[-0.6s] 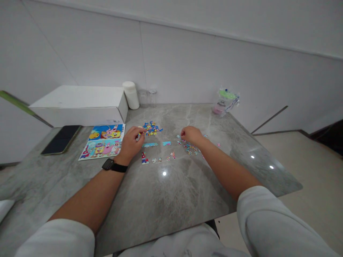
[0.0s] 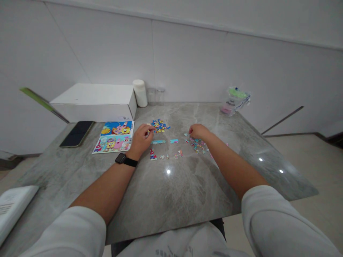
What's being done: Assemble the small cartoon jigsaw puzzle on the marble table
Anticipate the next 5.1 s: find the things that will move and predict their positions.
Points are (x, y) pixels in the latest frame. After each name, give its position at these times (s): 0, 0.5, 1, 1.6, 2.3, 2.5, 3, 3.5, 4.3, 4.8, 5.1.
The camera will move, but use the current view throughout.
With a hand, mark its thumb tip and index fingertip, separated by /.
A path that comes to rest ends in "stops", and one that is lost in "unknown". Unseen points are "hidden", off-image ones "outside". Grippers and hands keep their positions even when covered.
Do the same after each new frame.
light blue puzzle edge piece: (190, 135) (178, 126) (168, 138) (165, 142) stops
left hand: (152, 131)/(155, 130) (155, 134)/(158, 133) (160, 142)/(160, 141) (161, 144)/(161, 142) (162, 144)/(161, 142) (162, 144)/(161, 141) (163, 144)/(166, 144) (162, 144)/(164, 144) (162, 139)/(161, 140) (160, 137)/(161, 140) (160, 136)/(161, 139)
right hand: (192, 136)/(190, 135) (179, 128)/(177, 127) (170, 140)/(168, 140) (167, 139)/(167, 141) (167, 139)/(167, 140) (170, 137)/(169, 137) (174, 144)/(171, 140) (174, 143)/(171, 140) (204, 132)/(203, 132) (203, 139)/(200, 138) (203, 139)/(200, 139)

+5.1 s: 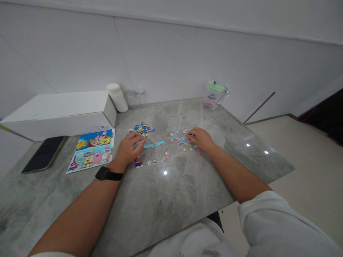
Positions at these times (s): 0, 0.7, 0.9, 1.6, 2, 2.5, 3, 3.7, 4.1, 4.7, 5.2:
light blue puzzle edge piece: hidden hidden hidden (182, 137) (149, 131) (151, 143) (151, 145) stops
left hand: (143, 141)/(145, 144) (144, 141)/(145, 144) (144, 141)/(146, 143) (145, 141)/(146, 143) (147, 143)/(149, 142) (149, 148)/(150, 146) stops
right hand: (189, 137)/(187, 136) (184, 138)/(184, 138) (185, 139)/(184, 138) (187, 138)/(185, 138) (158, 131)/(157, 131) (156, 141)/(154, 142) (155, 142)/(154, 143) (160, 140)/(158, 140) (161, 145)/(160, 144) (161, 145)/(158, 144) (165, 143)/(162, 142)

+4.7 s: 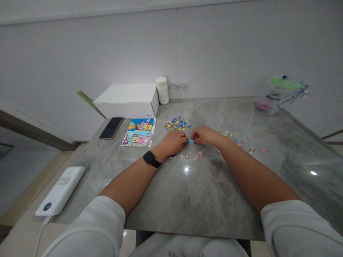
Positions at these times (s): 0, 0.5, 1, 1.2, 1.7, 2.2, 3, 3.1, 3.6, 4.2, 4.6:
blue and red puzzle piece: hidden hidden hidden hidden hidden hidden hidden hidden (209, 139) (171, 139) (172, 145)
left hand: (185, 143)/(187, 143) (185, 143)/(186, 143) (185, 143)/(187, 142) (174, 135)/(176, 134) (172, 141)/(173, 141) (171, 138)/(174, 138) (170, 147)/(171, 146) (165, 148)/(167, 147) (163, 148)/(166, 146) (170, 156)/(172, 152) (171, 157)/(173, 152)
right hand: (195, 142)/(192, 141) (200, 141)/(196, 140) (199, 142)/(196, 141) (200, 141)/(196, 140) (198, 143)/(197, 141) (201, 141)/(197, 139) (218, 137)/(215, 136) (215, 140)/(211, 138) (213, 141)/(210, 139) (174, 138)/(172, 139) (174, 141)/(171, 142)

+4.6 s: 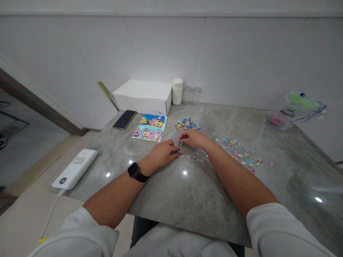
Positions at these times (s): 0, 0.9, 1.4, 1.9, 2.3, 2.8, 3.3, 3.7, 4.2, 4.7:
right hand: (182, 141)/(180, 142) (181, 142)/(180, 142) (185, 137)/(183, 137) (184, 140)/(182, 139) (184, 140)/(182, 139) (184, 140)/(181, 139) (186, 135)/(183, 135) (210, 147)/(206, 148) (209, 154)/(204, 152) (220, 148)/(214, 145)

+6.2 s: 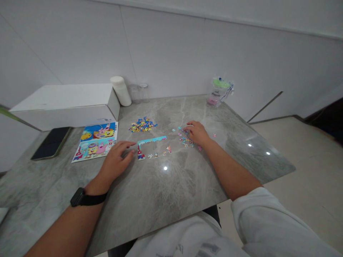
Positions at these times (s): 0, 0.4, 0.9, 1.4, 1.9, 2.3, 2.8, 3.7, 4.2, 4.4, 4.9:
pink and white puzzle piece: hidden hidden hidden hidden hidden hidden (193, 127) (189, 126) (169, 136) (169, 138) (168, 142)
left hand: (134, 151)/(136, 146) (134, 151)/(136, 146) (134, 151)/(136, 146) (134, 151)/(136, 146) (134, 151)/(136, 146) (134, 151)/(136, 146) (135, 151)/(137, 146) (136, 151)/(139, 146) (165, 157)/(169, 152) (167, 161)/(171, 153) (170, 167)/(173, 158)
right hand: (191, 131)/(184, 130) (193, 131)/(185, 130) (195, 130)/(187, 128) (198, 129)/(191, 123) (198, 128)/(193, 124) (196, 128)/(190, 125) (192, 129)/(192, 126) (189, 127)/(188, 127) (169, 135)/(168, 134) (169, 138)/(167, 138) (170, 142)/(166, 143)

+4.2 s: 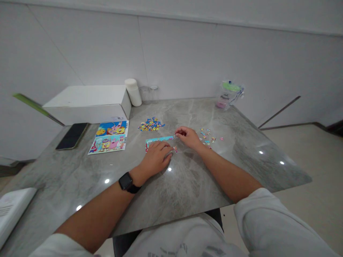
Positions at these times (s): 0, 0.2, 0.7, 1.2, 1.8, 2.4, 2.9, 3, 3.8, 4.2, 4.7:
pink and white puzzle piece: (176, 136) (176, 138) (174, 141) stops
left hand: (171, 156)/(175, 151) (173, 160)/(177, 153) (176, 165)/(179, 157) (175, 165)/(179, 158) (175, 165)/(178, 158) (175, 165)/(178, 159) (175, 164)/(179, 158) (175, 165)/(179, 158) (175, 166)/(181, 161) (175, 167)/(182, 164) (175, 166)/(182, 164)
right hand: (176, 135)/(175, 134) (176, 138)/(174, 138) (176, 142)/(173, 142) (176, 143)/(173, 143) (176, 144)/(173, 144) (176, 143)/(174, 139) (175, 144)/(172, 138) (175, 144)/(172, 137) (219, 120)/(216, 118) (217, 130)/(210, 128) (216, 132)/(210, 130)

